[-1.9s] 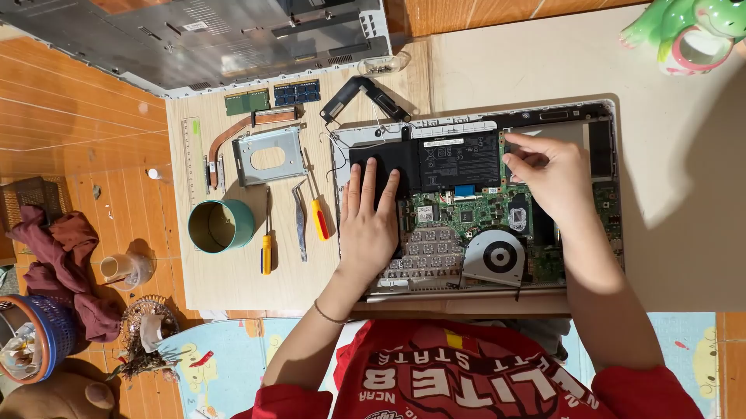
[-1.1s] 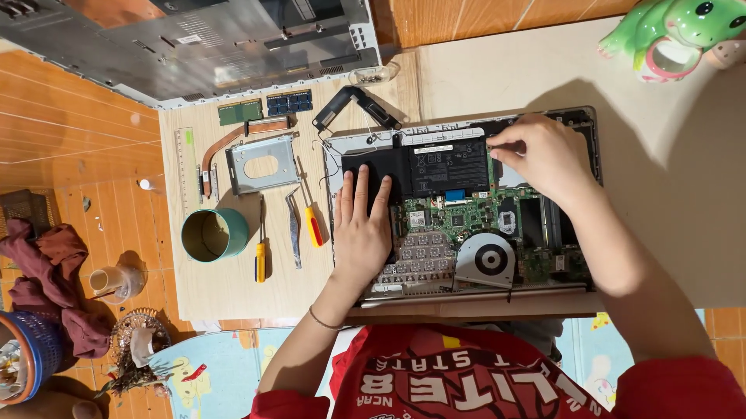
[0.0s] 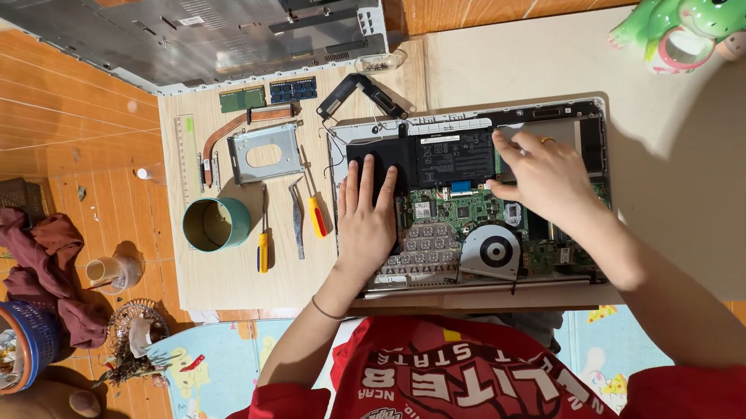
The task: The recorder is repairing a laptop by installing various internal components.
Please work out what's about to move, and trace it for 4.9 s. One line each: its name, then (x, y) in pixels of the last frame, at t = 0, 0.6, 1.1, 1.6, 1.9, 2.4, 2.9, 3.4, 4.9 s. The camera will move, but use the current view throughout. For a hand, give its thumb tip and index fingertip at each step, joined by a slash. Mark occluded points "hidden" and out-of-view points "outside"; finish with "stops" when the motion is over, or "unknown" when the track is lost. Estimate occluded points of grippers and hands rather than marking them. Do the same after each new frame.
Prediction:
small green L-shaped circuit board: (498, 161) (496, 161) (494, 160) (493, 160) (493, 159) (493, 158) (492, 157) (489, 158) (540, 203)
left hand: (386, 200)/(390, 167) (456, 211)/(481, 184) (455, 212)/(480, 185) (469, 195)/(472, 187) (477, 190)/(472, 187) (478, 187)/(473, 183) (474, 185)/(472, 181) (467, 193)/(471, 188) (438, 208)/(457, 193)
right hand: (491, 187)/(500, 133) (491, 187)/(494, 138) (493, 186)/(492, 135) (493, 187)/(490, 135) (493, 185)/(490, 134) (497, 183)/(490, 130) (494, 183)/(489, 129) (492, 183)/(484, 131) (548, 199)/(535, 168)

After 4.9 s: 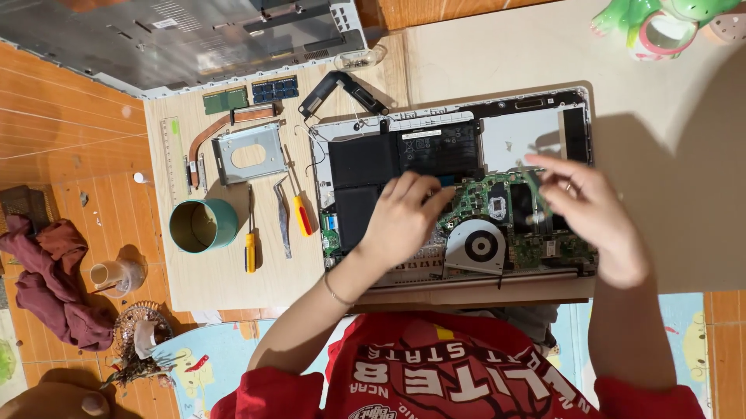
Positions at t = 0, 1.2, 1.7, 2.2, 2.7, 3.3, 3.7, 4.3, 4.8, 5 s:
small green L-shaped circuit board: (535, 196) (483, 151) (527, 178) (498, 237) (519, 183) (481, 152) stops
left hand: (428, 205)/(447, 189) (445, 219)/(444, 207) (451, 228)/(455, 216) (475, 228)/(484, 214) (455, 201)/(459, 183) (432, 194)/(435, 177) stops
right hand: (542, 190)/(528, 159) (494, 158)/(492, 145) (541, 183)/(517, 177) (513, 239)/(487, 240) (539, 187)/(521, 183) (493, 159)/(491, 149) (490, 160)/(490, 149) (485, 162)/(486, 136) (482, 166)/(476, 129) (486, 167)/(479, 134)

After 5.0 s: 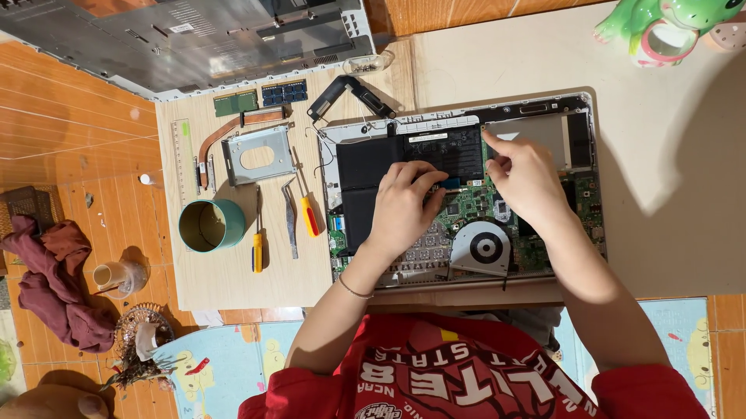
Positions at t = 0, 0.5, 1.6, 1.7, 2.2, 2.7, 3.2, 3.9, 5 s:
left hand: (440, 191)/(443, 176) (438, 192)/(443, 174) (448, 209)/(468, 183) (447, 211)/(468, 184) (460, 214)/(464, 178) (451, 212)/(465, 180) (451, 210)/(463, 178) (448, 207)/(462, 179) (453, 209)/(473, 181)
right hand: (491, 166)/(484, 133) (486, 167)/(478, 133) (482, 182)/(480, 129) (483, 182)/(479, 130) (485, 182)/(480, 128) (486, 181)/(481, 127) (485, 179)/(479, 130) (489, 172)/(487, 127) (483, 179)/(480, 147)

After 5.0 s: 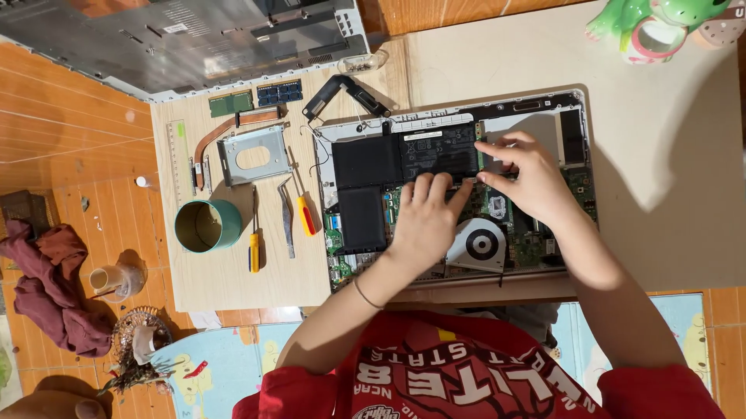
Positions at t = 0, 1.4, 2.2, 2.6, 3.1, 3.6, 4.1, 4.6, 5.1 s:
small green L-shaped circuit board: (480, 154) (503, 133) (512, 186) (510, 186) (501, 189) (507, 183) (504, 194) (531, 138) (477, 139)
left hand: (450, 207)/(469, 179) (454, 171)/(467, 135) (459, 178)/(468, 138) (460, 178)/(469, 140) (459, 177)/(467, 142) (458, 179)/(465, 145) (462, 178)/(470, 141) (456, 168)/(457, 133) (452, 186)/(454, 167)
right hand: (479, 178)/(476, 145) (522, 143)/(522, 138) (534, 161)/(533, 169) (527, 161)/(525, 167) (510, 165)/(511, 170) (527, 155)/(524, 166) (520, 169)/(519, 171) (561, 133)/(557, 128) (488, 169)/(488, 157)

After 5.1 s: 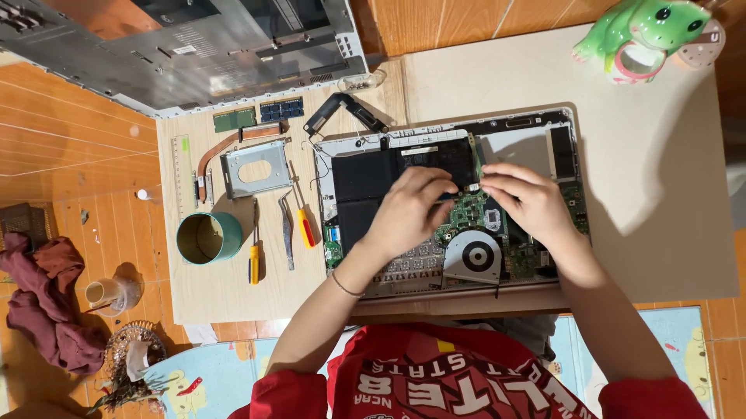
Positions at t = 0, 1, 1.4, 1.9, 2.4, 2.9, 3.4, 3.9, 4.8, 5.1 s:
left hand: (451, 205)/(452, 188) (457, 209)/(466, 186) (456, 210)/(464, 188) (452, 208)/(458, 187) (456, 211)/(465, 186) (459, 218)/(465, 186) (463, 217)/(468, 183) (451, 210)/(464, 182) (442, 209)/(458, 188) (444, 199)/(451, 187)
right hand: (485, 189)/(484, 178) (478, 158)/(485, 145) (478, 162)/(483, 141) (474, 163)/(473, 138) (474, 159)/(474, 134) (477, 172)/(473, 133) (475, 185)/(472, 135) (475, 185)/(473, 135) (476, 192)/(472, 139) (478, 193)/(471, 140)

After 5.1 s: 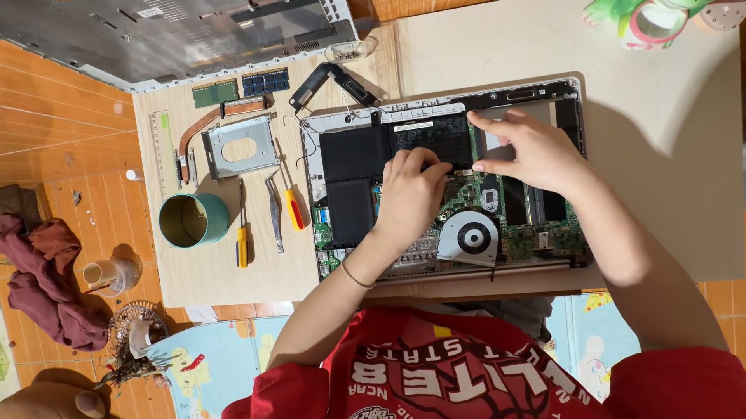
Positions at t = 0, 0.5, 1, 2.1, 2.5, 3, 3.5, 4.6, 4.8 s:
left hand: (440, 179)/(448, 166) (444, 181)/(448, 171) (453, 179)/(455, 170) (445, 188)/(466, 161) (463, 159)/(468, 126) (472, 164)/(474, 123) (457, 224)/(479, 217) (480, 208)/(462, 148) (479, 199)/(461, 146)
right hand: (477, 171)/(470, 113) (477, 171)/(468, 116) (473, 170)/(469, 112) (476, 168)/(469, 110) (476, 170)/(491, 102) (473, 174)/(480, 116) (486, 160)/(493, 123) (470, 157)/(477, 103) (476, 158)/(478, 103)

